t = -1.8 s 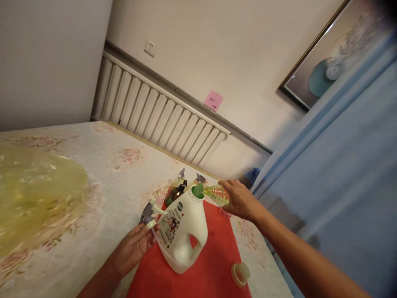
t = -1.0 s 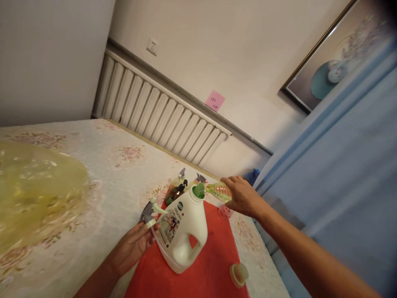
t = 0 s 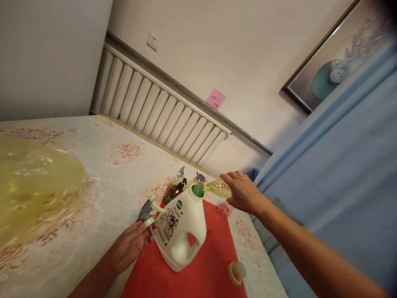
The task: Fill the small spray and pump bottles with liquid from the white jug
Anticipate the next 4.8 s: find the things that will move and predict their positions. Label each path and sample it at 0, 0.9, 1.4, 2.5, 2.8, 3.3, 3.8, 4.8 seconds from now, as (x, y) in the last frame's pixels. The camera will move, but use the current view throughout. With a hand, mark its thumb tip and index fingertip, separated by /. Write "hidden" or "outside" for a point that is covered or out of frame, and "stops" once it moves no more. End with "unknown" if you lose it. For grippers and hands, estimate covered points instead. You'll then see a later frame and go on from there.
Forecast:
yellow clear spray bottle body: (220, 189) (218, 187) (216, 186) (214, 186) (216, 186) (218, 189) (221, 238) (221, 285)
grey and cream trigger spray head: (147, 212) (147, 212) (146, 211) (146, 211) (147, 210) (147, 211) (136, 212) (221, 246)
left hand: (148, 223)/(153, 217) (148, 223)/(153, 216) (148, 224)/(153, 216) (148, 223)/(152, 217) (148, 224)/(152, 218) (148, 224)/(152, 218) (142, 224)/(145, 218) (226, 270)/(220, 249)
right hand: (234, 195)/(220, 178) (232, 191)/(218, 177) (230, 189)/(216, 176) (228, 190)/(214, 176) (228, 193)/(215, 177) (223, 199)/(216, 179) (220, 250)/(218, 219) outside/(219, 261)

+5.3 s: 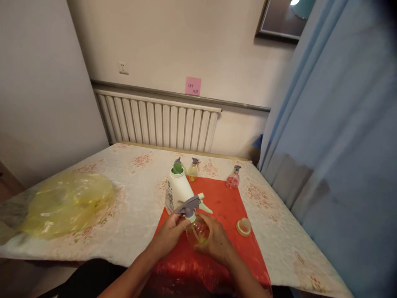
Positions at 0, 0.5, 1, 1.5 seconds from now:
left hand: (191, 219)/(194, 211) (198, 219)/(199, 207) (198, 215)/(201, 204) (200, 215)/(198, 202)

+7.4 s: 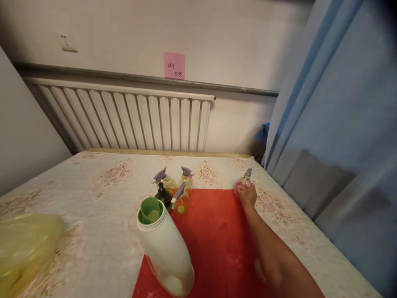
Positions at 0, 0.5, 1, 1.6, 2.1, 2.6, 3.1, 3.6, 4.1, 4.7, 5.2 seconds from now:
pink clear spray bottle body: (242, 187) (266, 177) (253, 262) outside outside outside outside outside (194, 229) (179, 221) (179, 217)
grey and mint trigger spray head: (248, 174) (280, 160) (259, 208) outside outside hidden hidden (46, 297) (99, 263) (102, 258) (103, 258)
right hand: (241, 184)/(247, 184) (261, 175)/(274, 170) (253, 273)/(251, 237) outside outside outside outside outside/(208, 287) (199, 249)/(188, 207) (185, 240)/(171, 203) (190, 235)/(171, 200)

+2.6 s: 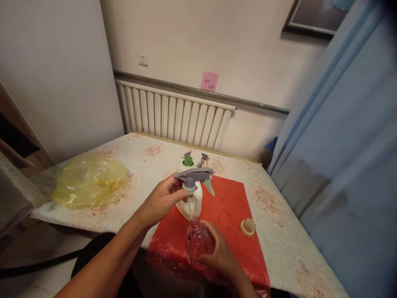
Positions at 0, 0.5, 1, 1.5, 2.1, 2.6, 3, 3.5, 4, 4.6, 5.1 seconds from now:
pink clear spray bottle body: (200, 243) (201, 242) (211, 212) (209, 171) (203, 167) (203, 166) (203, 165) (203, 163) stops
grey and mint trigger spray head: (193, 177) (192, 180) (153, 174) (157, 183) stops
left hand: (192, 191)/(194, 182) (192, 193)/(194, 186) (157, 183)/(158, 180) (160, 190)/(162, 186) stops
right hand: (202, 259)/(201, 221) (203, 258)/(202, 220) (211, 224)/(211, 196) (210, 179)/(208, 162) (204, 174)/(200, 159) (207, 174)/(199, 158) (208, 173)/(200, 158) (208, 171)/(201, 156) (209, 169)/(201, 155) (209, 168)/(200, 153) (210, 166)/(200, 152)

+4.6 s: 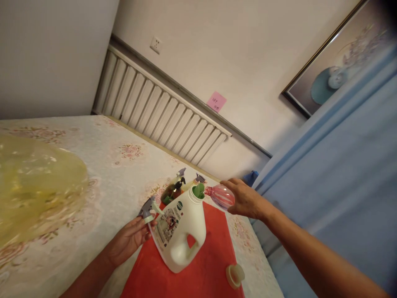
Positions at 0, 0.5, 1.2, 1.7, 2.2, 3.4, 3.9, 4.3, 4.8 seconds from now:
pink clear spray bottle body: (222, 195) (221, 195) (221, 194) (221, 192) (220, 190) (215, 188) (215, 188) (216, 190) (218, 204)
grey and mint trigger spray head: (147, 209) (147, 208) (147, 209) (146, 209) (146, 209) (147, 208) (147, 208) (146, 208) (136, 221)
left hand: (147, 221)/(150, 217) (147, 220)/(151, 215) (147, 220)/(152, 215) (147, 219)/(153, 213) (147, 219)/(152, 214) (146, 220)/(152, 215) (146, 219)/(153, 213) (146, 220)/(152, 215) (139, 235)/(140, 231)
right hand: (232, 208)/(219, 184) (232, 206)/(219, 183) (233, 203)/(218, 183) (235, 200)/(217, 182) (235, 196)/(217, 180) (232, 192)/(215, 178) (230, 192)/(215, 179) (231, 197)/(215, 179) (227, 215)/(220, 191)

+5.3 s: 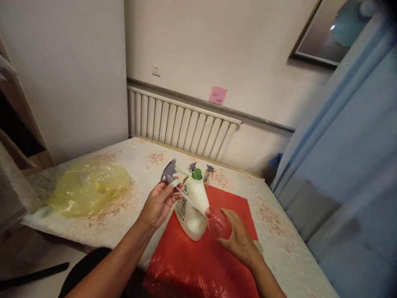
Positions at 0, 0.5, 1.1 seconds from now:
pink clear spray bottle body: (219, 223) (222, 233) (220, 241)
grey and mint trigger spray head: (170, 173) (207, 194) (216, 213)
left hand: (175, 183)/(177, 180) (210, 206)/(209, 200) (217, 224)/(217, 220)
right hand: (222, 237)/(220, 209) (224, 249)/(223, 216) (219, 259)/(221, 223)

